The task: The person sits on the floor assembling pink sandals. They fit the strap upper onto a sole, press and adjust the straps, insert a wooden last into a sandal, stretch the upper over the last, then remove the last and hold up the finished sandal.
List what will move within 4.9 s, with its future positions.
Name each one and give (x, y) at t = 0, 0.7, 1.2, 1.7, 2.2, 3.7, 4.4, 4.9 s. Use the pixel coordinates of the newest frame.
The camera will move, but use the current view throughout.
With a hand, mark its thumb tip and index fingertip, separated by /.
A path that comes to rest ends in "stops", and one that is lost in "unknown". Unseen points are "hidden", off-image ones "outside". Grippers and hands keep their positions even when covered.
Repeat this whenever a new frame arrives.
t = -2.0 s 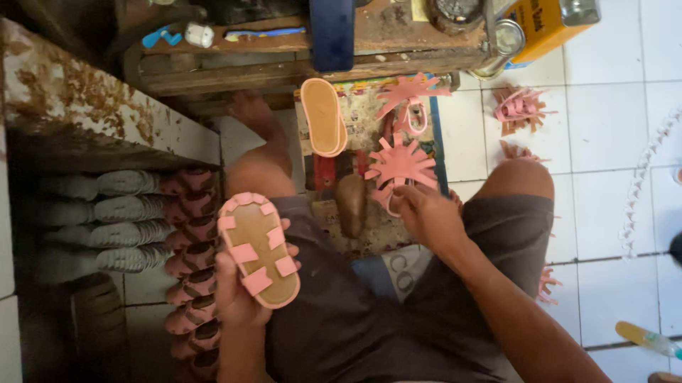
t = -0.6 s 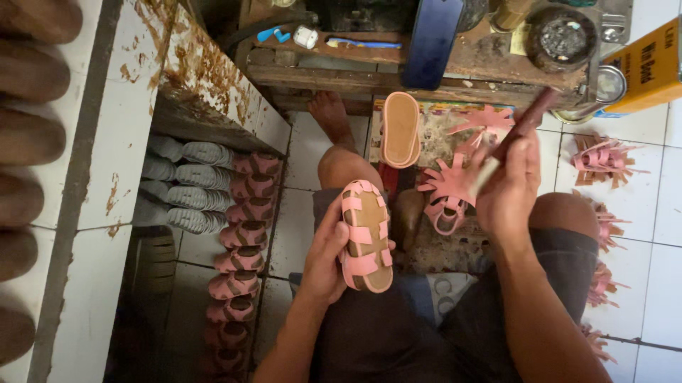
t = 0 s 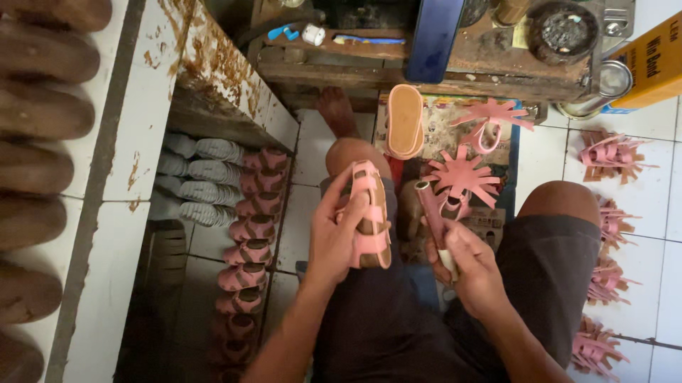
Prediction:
pink sandal on a wooden last: (369, 216) (379, 208) (388, 212) (384, 216) (385, 218) (384, 225) (386, 229) (389, 212)
maroon metal pipe tool: (436, 228) (435, 229) (399, 241) (421, 222) (432, 219) (408, 230) (454, 220) (404, 234)
left hand: (363, 197)/(358, 167) (379, 185)/(375, 162) (385, 191)/(380, 165) (379, 190)/(379, 171) (382, 194)/(382, 172) (405, 249)/(402, 193) (406, 259)/(405, 192) (405, 251)/(405, 181)
right hand: (453, 234)/(427, 223) (438, 243)/(435, 217) (426, 251)/(422, 228) (428, 229)/(427, 204) (435, 229)/(436, 204) (423, 240)/(419, 216) (463, 236)/(460, 210) (429, 240)/(429, 214)

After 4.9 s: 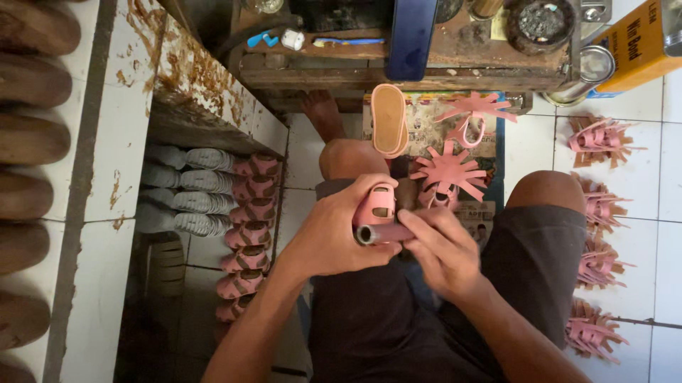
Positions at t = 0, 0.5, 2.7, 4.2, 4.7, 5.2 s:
pink sandal on a wooden last: (376, 213) (373, 221) (382, 236) (377, 225) (388, 244) (391, 256)
maroon metal pipe tool: (394, 233) (420, 228) (396, 197) (433, 242) (449, 226) (456, 223)
left hand: (395, 250)/(391, 181) (393, 255)/(387, 189) (362, 210)/(372, 184) (368, 206)/(389, 184) (383, 228)/(393, 192) (387, 244)/(392, 207)
right hand: (420, 237)/(417, 211) (423, 233)/(418, 210) (414, 214)/(413, 190) (440, 249)/(434, 226) (454, 234)/(450, 210) (462, 231)/(458, 204)

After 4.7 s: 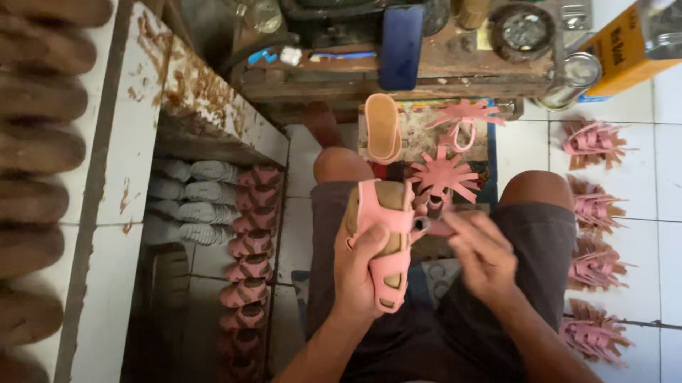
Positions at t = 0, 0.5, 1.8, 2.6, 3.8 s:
pink sandal on a wooden last: (384, 244) (388, 256) (367, 235) (297, 242) (311, 241)
maroon metal pipe tool: (444, 227) (451, 224) (468, 261) (469, 225) (469, 225)
left hand: (378, 228)/(387, 194) (383, 244)/(388, 210) (363, 245)/(345, 205) (283, 248)/(274, 220) (290, 241)/(313, 219)
right hand: (449, 235)/(445, 211) (457, 231)/(452, 205) (449, 249)/(447, 228) (469, 212)/(463, 202) (531, 204)/(535, 188)

